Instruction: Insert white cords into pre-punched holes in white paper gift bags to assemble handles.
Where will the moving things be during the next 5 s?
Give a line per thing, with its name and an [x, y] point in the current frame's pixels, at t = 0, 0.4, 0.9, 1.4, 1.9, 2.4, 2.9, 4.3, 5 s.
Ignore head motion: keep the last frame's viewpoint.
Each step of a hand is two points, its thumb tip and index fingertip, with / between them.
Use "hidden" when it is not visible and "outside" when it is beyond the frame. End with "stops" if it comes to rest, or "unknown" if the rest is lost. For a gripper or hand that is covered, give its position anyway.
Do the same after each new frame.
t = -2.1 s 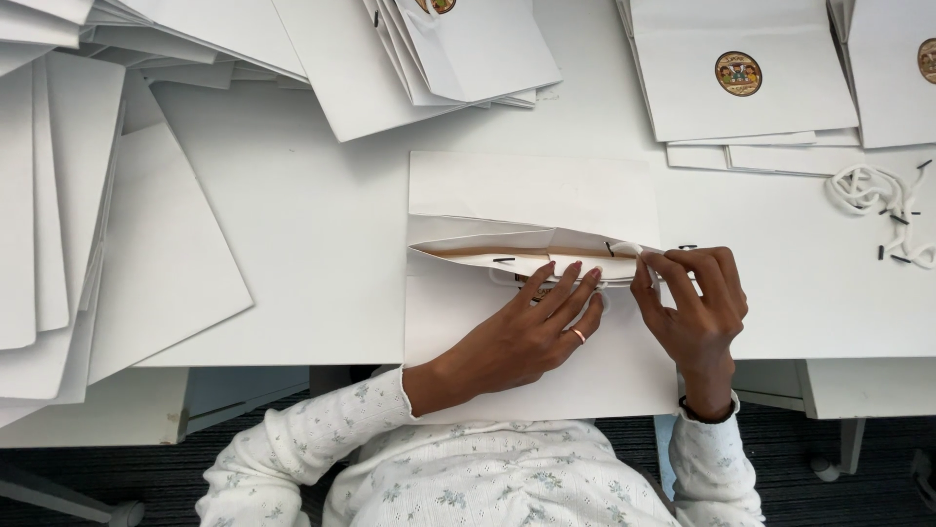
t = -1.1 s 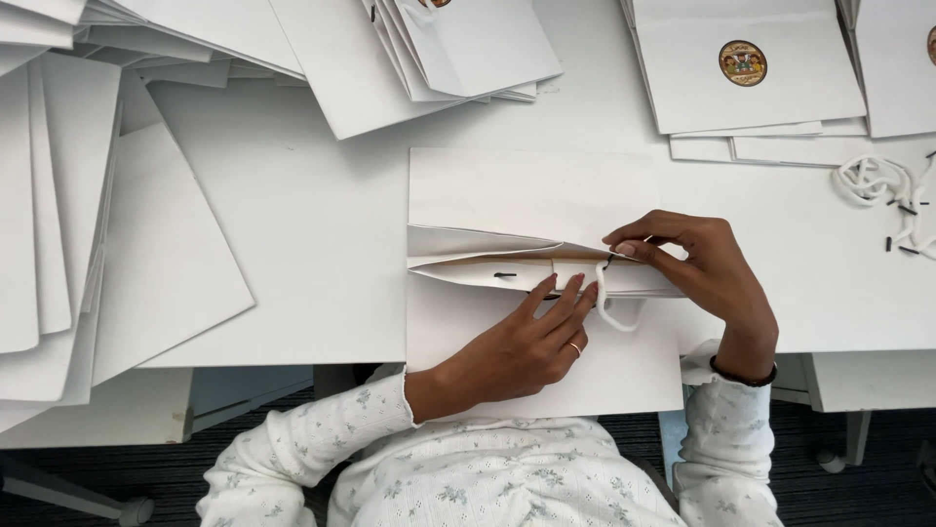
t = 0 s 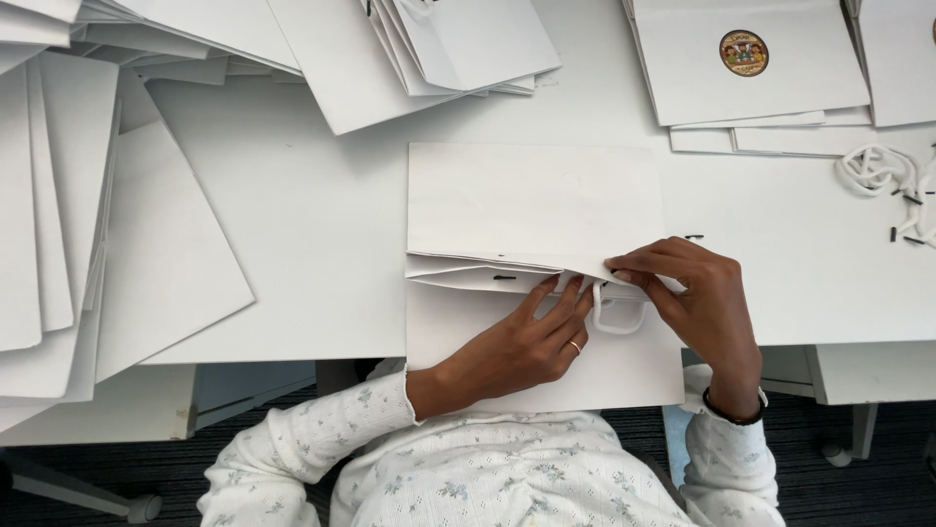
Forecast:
white paper gift bag with round logo: [538, 278] [540, 277] [534, 275] [553, 280] [549, 275] [555, 272] [559, 275] [407, 26] [444, 7]
white cord with black tips: [610, 316] [612, 315] [703, 280] [774, 252] [564, 226] [538, 234] hidden hidden hidden
left hand: [566, 334]/[564, 320] [569, 337]/[562, 323] [564, 334]/[558, 317] [513, 278]/[531, 232] [527, 299]/[532, 270] [536, 306]/[535, 272] [539, 300]/[537, 273] [335, 129]/[379, 148] [360, 167]/[331, 108]
right hand: [624, 274]/[617, 260] [632, 255]/[632, 251] unknown

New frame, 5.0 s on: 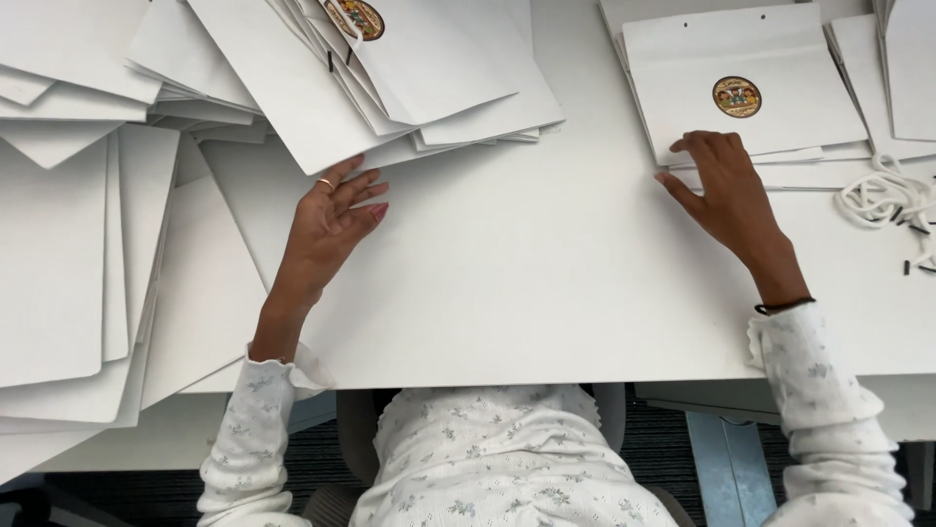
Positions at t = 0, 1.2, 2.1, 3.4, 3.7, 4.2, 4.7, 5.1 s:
white paper gift bag with round logo: [739, 83] [602, 277] [527, 281] [559, 311] [558, 311] [562, 315] [556, 313] [540, 313]
white cord with black tips: hidden [932, 247] [822, 251] [629, 261] [628, 264] [623, 271] [741, 391] [604, 349]
left hand: [381, 207]/[358, 158] [503, 280]/[491, 240] [481, 259]/[500, 240] [533, 321]/[538, 317] [535, 313]/[540, 306] [524, 295]/[540, 286] [517, 283]/[524, 277] [534, 288]/[503, 285]
right hand: [659, 178]/[674, 153] [912, 282]/[910, 265] [784, 263]/[775, 249] [593, 313]/[567, 295] [575, 320]/[555, 297] [567, 317]/[559, 301] [829, 342]/[827, 334] [661, 291]/[666, 275]

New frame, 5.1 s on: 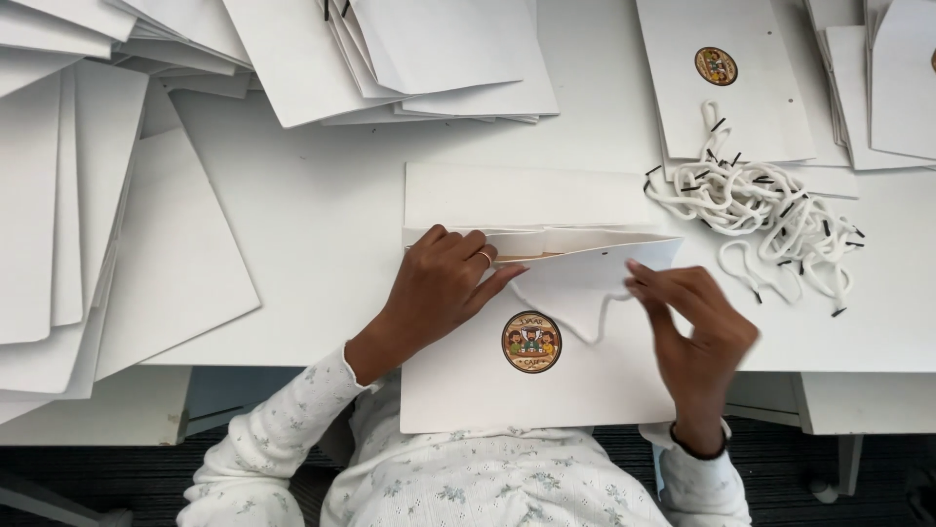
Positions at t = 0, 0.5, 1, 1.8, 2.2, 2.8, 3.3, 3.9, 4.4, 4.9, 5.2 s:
white paper gift bag with round logo: [534, 300] [533, 295] [541, 296] [546, 305] [534, 293] [519, 285] [510, 291] [508, 287] [506, 289] [505, 288] [511, 283]
white cord with black tips: [585, 337] [575, 350] [583, 351] [567, 342] [565, 349] [506, 320] hidden hidden hidden hidden hidden
white cord with black tips: hidden hidden hidden [754, 272] [589, 284] [533, 236] [521, 238] [517, 245] [520, 243] [516, 238] [527, 235]
left hand: [517, 272]/[485, 267] [514, 296]/[492, 291] [512, 305]/[494, 301] [518, 286]/[498, 269] [521, 330]/[504, 324] [473, 258]/[483, 250] [481, 249]/[491, 244] [476, 247]/[480, 249] [476, 257]/[482, 256] [483, 262]/[485, 243] [499, 269]/[501, 236]
right hand: [645, 282]/[653, 266] [609, 265]/[637, 258] [616, 282]/[618, 265] [756, 296]/[760, 279] [627, 301]/[633, 289] [507, 280]/[505, 268] [489, 280]/[485, 266] [486, 287]/[484, 272] [491, 281]/[488, 269] [487, 282]/[500, 257] [499, 275]/[502, 262]

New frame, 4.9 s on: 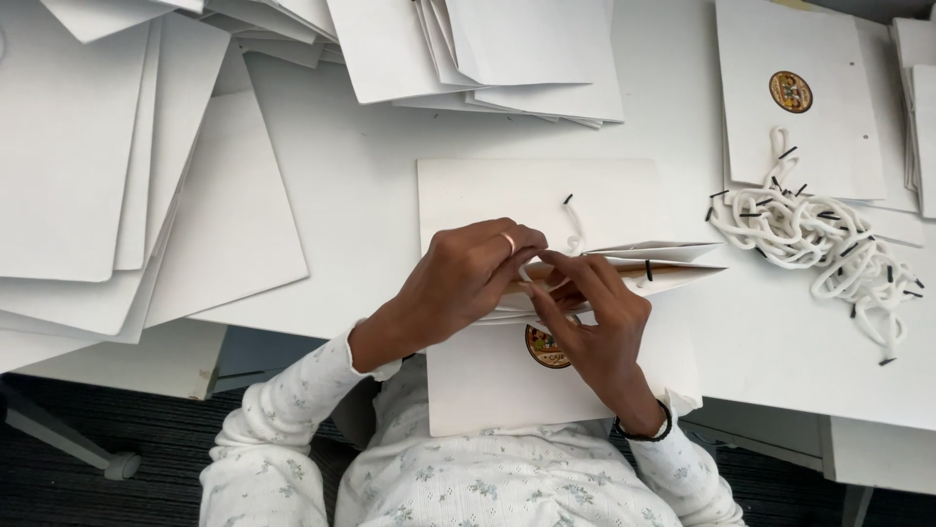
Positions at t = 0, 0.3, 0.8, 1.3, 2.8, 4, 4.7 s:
white paper gift bag with round logo: [553, 293] [561, 289] [575, 294] [563, 300] [551, 286] [565, 301] [573, 291]
white cord with black tips: hidden hidden [600, 334] [589, 343] hidden [584, 344] [589, 321]
white cord with black tips: [570, 244] [582, 242] [778, 276] [797, 293] [549, 276] [632, 270] [602, 214]
left hand: [535, 265]/[539, 246] [553, 274]/[560, 241] [556, 288]/[597, 221] [539, 305]/[593, 275] [571, 345]/[574, 335] [550, 296]/[574, 260] [495, 230]/[458, 184]
right hand: [533, 285]/[550, 261] [546, 279]/[551, 266] outside outside [648, 281]/[636, 271] [641, 282]/[640, 262] [680, 281]/[691, 315]

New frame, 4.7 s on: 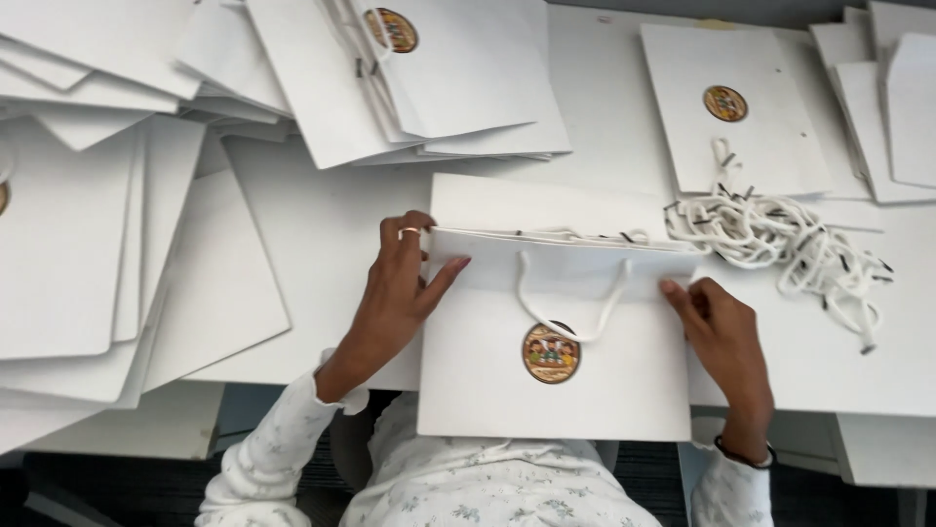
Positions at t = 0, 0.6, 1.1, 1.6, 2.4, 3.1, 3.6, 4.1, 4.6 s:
white paper gift bag with round logo: [461, 66] [461, 66] [461, 66] [461, 66] [383, 47] [413, 75] [421, 87] stops
white paper gift bag with round logo: [556, 310] [295, 69] hidden hidden hidden hidden hidden hidden hidden
white paper gift bag with round logo: [734, 107] [734, 107] [734, 107] [734, 107] [716, 101] [594, 198] [511, 323] [513, 321] [527, 333]
white cord with black tips: hidden hidden hidden hidden [768, 260] [768, 260] [768, 260] [719, 243] [566, 285]
pile of white cords: [772, 239] [772, 239] [772, 239] [837, 250] [755, 298] stops
stack of white paper bags: [395, 100] [395, 100] [395, 100] [395, 100] [355, 80] [364, 100] [379, 112] stops
left hand: [468, 263]/[432, 226] [41, 67]/outside [88, 118]/[75, 101] [458, 216]/[495, 183] [413, 119]/[415, 57] [377, 167]/[378, 132] [439, 264]/[437, 243] [456, 281]/[456, 263] [496, 326]/[497, 321]
right hand: [660, 288]/[680, 319] [705, 275]/[693, 273] [734, 230]/[740, 229] [679, 243]/[679, 199] [766, 146]/[798, 157] [697, 184]/[693, 189] [726, 243]/[710, 231] [639, 257]/[631, 235] [569, 281]/[564, 273]

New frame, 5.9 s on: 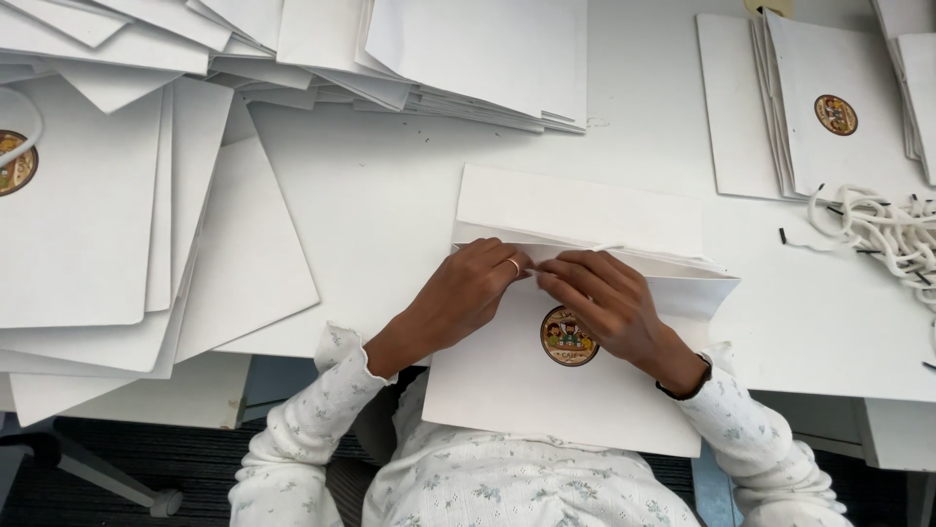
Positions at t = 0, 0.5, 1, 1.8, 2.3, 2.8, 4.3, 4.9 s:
white paper gift bag with round logo: [573, 307] [558, 310] [558, 317] [553, 310] stops
white cord with black tips: [600, 249] [539, 306] [485, 358] [565, 350] [567, 353] [574, 344] [593, 339] [594, 322]
left hand: [512, 276]/[521, 269] [529, 270]/[508, 266] [523, 282]/[521, 260] [526, 271]/[511, 255] [529, 275]/[513, 260] [530, 283]/[513, 274] [529, 299]/[518, 290] [522, 293]/[518, 288]

